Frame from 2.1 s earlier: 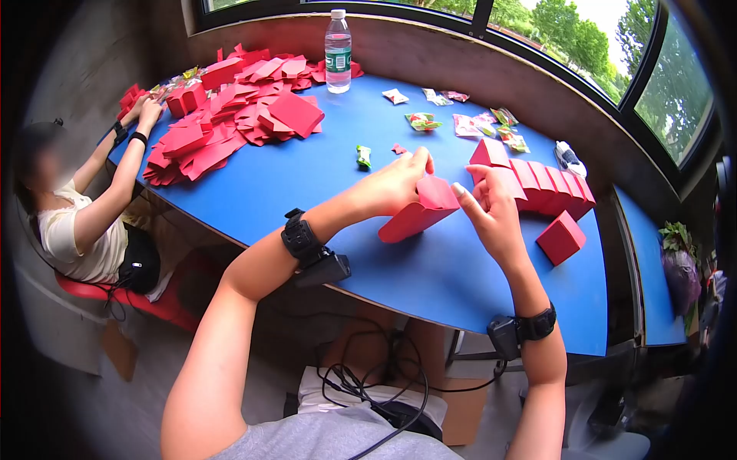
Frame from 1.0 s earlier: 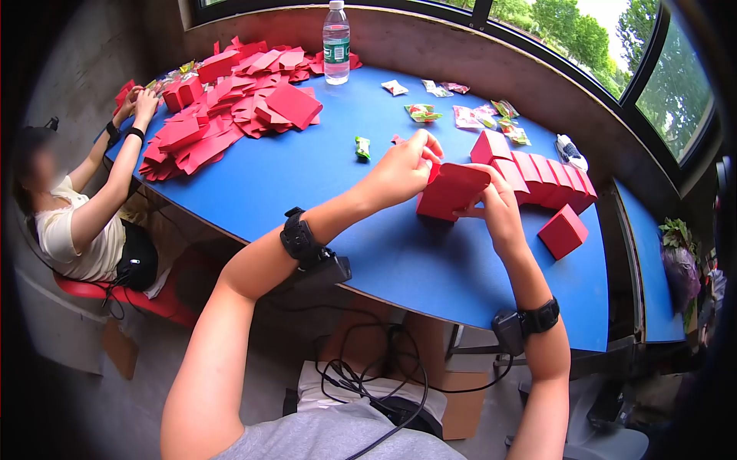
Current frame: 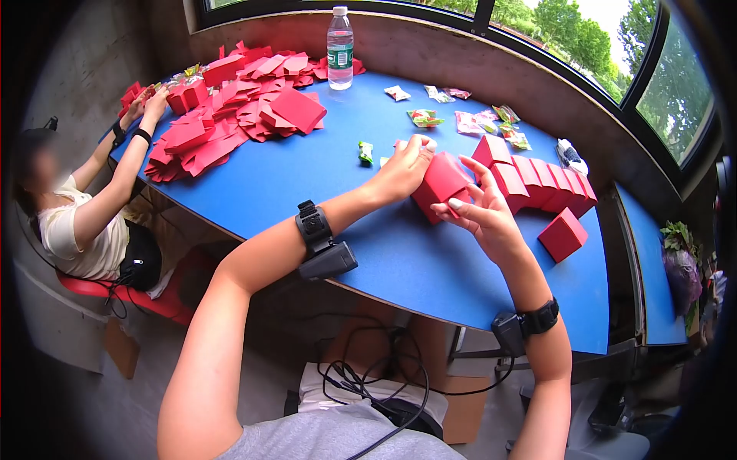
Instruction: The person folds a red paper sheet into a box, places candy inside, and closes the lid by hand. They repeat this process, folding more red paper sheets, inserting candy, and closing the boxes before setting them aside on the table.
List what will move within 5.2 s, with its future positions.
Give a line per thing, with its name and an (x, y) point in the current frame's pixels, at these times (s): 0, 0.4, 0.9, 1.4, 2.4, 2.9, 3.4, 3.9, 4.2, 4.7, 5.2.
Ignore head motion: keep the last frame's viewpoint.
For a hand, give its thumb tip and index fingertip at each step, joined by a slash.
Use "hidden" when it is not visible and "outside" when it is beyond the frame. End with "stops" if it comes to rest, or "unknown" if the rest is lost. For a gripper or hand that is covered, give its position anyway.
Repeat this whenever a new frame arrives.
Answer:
red paper box: (442, 186) (443, 189) (443, 191) (445, 197) (456, 189) (454, 184) stops
bunch of white and pink wrapped candies: (447, 94) (447, 94) (447, 94) (447, 94) (447, 94) (447, 94) (447, 94) (450, 92) (454, 93) (464, 93) (488, 93)
left hand: (429, 146)/(428, 144) (452, 159)/(450, 154) (427, 145)/(433, 154) (428, 180)/(455, 152) (385, 190)/(404, 158) (428, 124)/(424, 111) (456, 100)/(444, 83) (437, 99)/(428, 100) (455, 79)/(442, 76) (463, 95)/(458, 93) (501, 82)/(494, 95)
right hand: (457, 201)/(462, 163) (447, 202)/(456, 168) (445, 207)/(455, 169) (439, 235)/(454, 168) (442, 209)/(465, 168) (444, 209)/(466, 164) stops

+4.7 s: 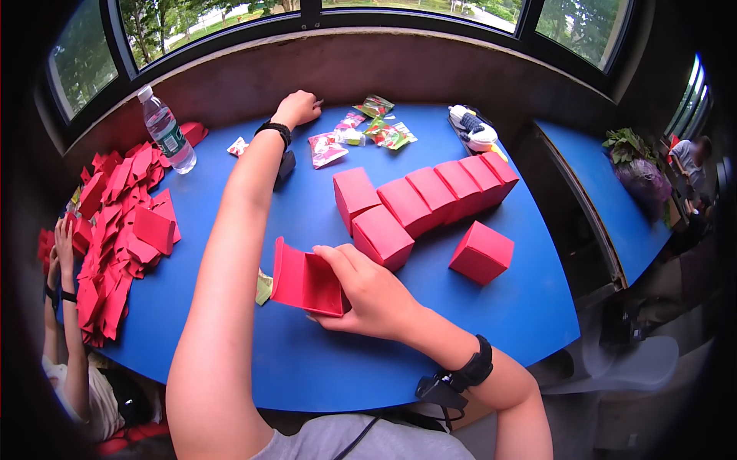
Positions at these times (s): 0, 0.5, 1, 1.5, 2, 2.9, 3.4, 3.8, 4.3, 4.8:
red paper box: (309, 281) (307, 281) (319, 291) (306, 301) (304, 295) (307, 297) (310, 299) (312, 300) stops
bunch of white and pink wrapped candies: (319, 103) (303, 138) (322, 261) (311, 272) (309, 279) (311, 278) (313, 280) (311, 278) (316, 278) (321, 278)
left hand: (315, 109)/(310, 108) (295, 133)/(303, 147) (307, 292)/(305, 272) (302, 296)/(301, 283) (322, 267)/(319, 238) (297, 288)/(301, 252) (322, 276)/(312, 250) (320, 267)/(316, 245) (304, 259)/(301, 242) (315, 322)/(307, 309)
right hand: (317, 313)/(318, 248) (311, 311)/(322, 244) (308, 317)/(320, 248) (304, 326)/(312, 258) (303, 326)/(312, 255) (306, 327)/(312, 257) stops

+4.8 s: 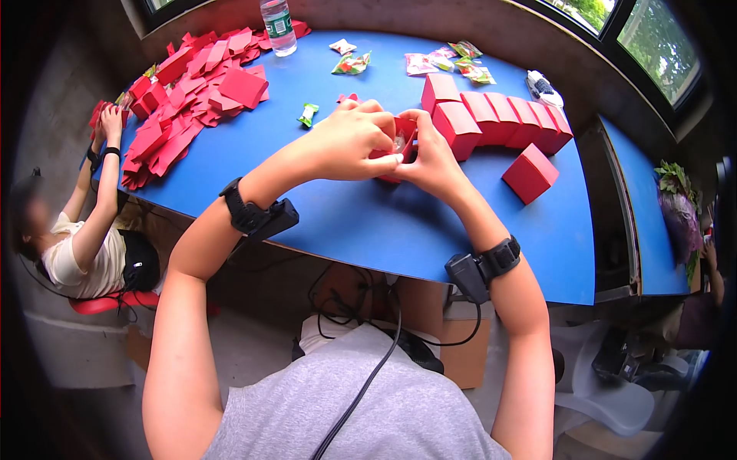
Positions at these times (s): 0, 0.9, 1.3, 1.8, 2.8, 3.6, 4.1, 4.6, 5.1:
red paper box: (395, 147) (398, 131) (400, 130) (398, 136) (391, 147) (428, 147) (441, 156) (453, 151) (453, 151)
flat red paper box blank: (243, 86) (243, 86) (243, 86) (243, 86) (243, 86) (243, 86) (247, 85) (246, 87) (240, 61)
left hand: (389, 161)/(382, 154) (378, 89)/(380, 84) (390, 95)/(393, 92) (377, 98)/(382, 94) (392, 143)/(394, 138) (304, 85)/(298, 76) (247, 81)/(231, 78) (243, 113)/(269, 72) (216, 51)/(224, 34)
right hand: (379, 168)/(403, 115) (397, 134)/(425, 87) (387, 131)/(399, 139) (395, 127)/(413, 109) (380, 157)/(404, 119) (428, 164)/(454, 133) (451, 167)/(467, 155) (381, 165)/(406, 165) (373, 167)/(388, 141)

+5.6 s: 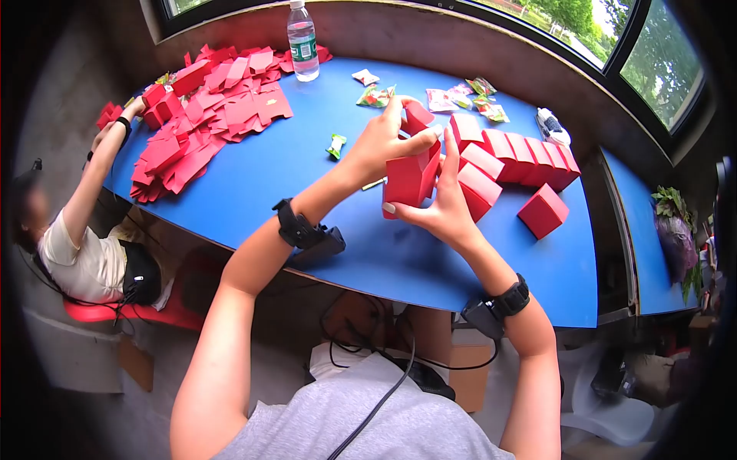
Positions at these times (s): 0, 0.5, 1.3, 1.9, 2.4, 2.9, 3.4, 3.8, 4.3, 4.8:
flat red paper box blank: (412, 167) (374, 146) (258, 122) stops
flat red paper box blank: hidden hidden (240, 81) (339, 82) (413, 165) (407, 175) (330, 140) (292, 130) stops
red paper box: hidden hidden hidden hidden hidden hidden hidden (258, 57) (265, 59) (335, 102)
left hand: (439, 136)/(412, 109) (379, 91)/(376, 97) (252, 80)/(237, 73) (324, 82)/(335, 86) (394, 108)/(422, 158) (405, 160)/(407, 142) (316, 92)/(346, 98) (262, 67)/(244, 55) (268, 55)/(260, 58) (304, 58)/(310, 68)
right hand: (388, 207)/(445, 129) (409, 181)/(433, 139) (400, 199)/(409, 158) (392, 199)/(415, 141) (397, 191)/(433, 114) (400, 173)/(421, 128) (389, 191)/(395, 152) (394, 209)/(399, 162) (400, 203)/(399, 158) (385, 211)/(421, 125)

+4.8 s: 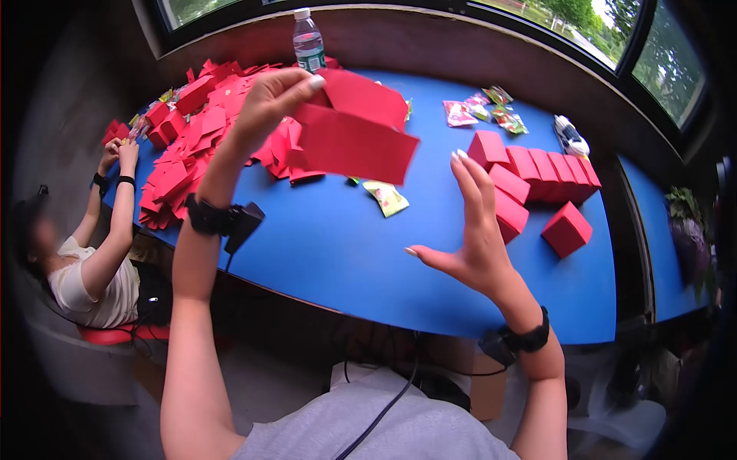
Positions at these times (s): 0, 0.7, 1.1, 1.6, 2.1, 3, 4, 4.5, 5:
red paper box: (355, 129) (453, 208) (444, 201) (432, 218) (428, 194) (438, 202) (452, 213) stops
left hand: (318, 81)/(324, 91) (416, 131)/(436, 140) (423, 158)/(435, 141) (434, 197)/(447, 183) (421, 169)/(424, 154) (427, 185)/(430, 167) (418, 208)/(452, 197) (424, 218)/(457, 199) (437, 218)/(443, 201)
right hand: (414, 247)/(454, 159) (442, 223)/(507, 149) (420, 223)/(477, 153) (413, 240)/(443, 184) (441, 210)/(449, 201) (436, 206)/(456, 172) (423, 230)/(464, 182) (425, 229)/(467, 174) (424, 230)/(467, 174)

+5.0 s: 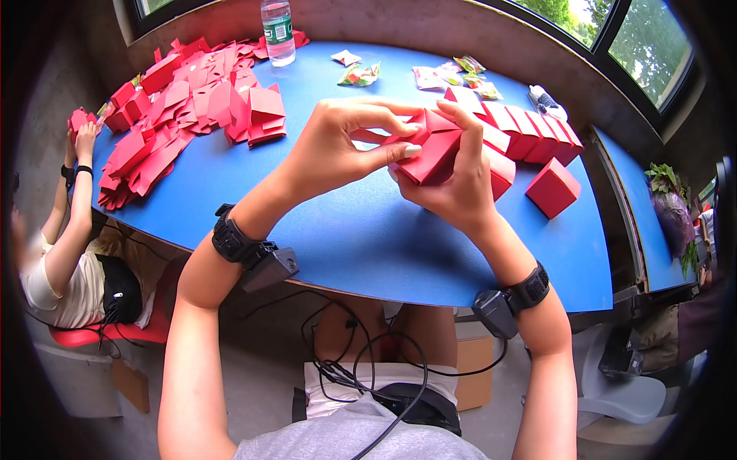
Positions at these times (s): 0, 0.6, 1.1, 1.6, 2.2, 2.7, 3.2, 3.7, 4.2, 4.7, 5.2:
red paper box: (428, 149) (433, 159) (415, 151) (408, 158) (419, 150) (401, 145) (410, 159) stops
small green wrapped candy: (316, 124) (316, 124) (316, 124) (316, 124) (316, 124) (316, 124) (316, 124) (318, 111) (406, 159) (405, 171) (406, 171)
left hand: (411, 152)/(417, 133) (410, 215)/(446, 102) (418, 200)/(419, 121) (409, 151)/(412, 141) (418, 196)/(418, 126) (400, 173)/(408, 106) (385, 218)/(401, 128) (324, 127)/(318, 109) (408, 141)/(392, 132) (348, 66)/(364, 45) (336, 64)/(345, 58)
right hand: (396, 175)/(443, 103) (439, 135)/(456, 100) (450, 121)/(422, 127) (427, 146)/(432, 131) (444, 144)/(442, 123) (428, 151)/(433, 131) (387, 189)/(404, 116) (384, 192)/(404, 130) stops

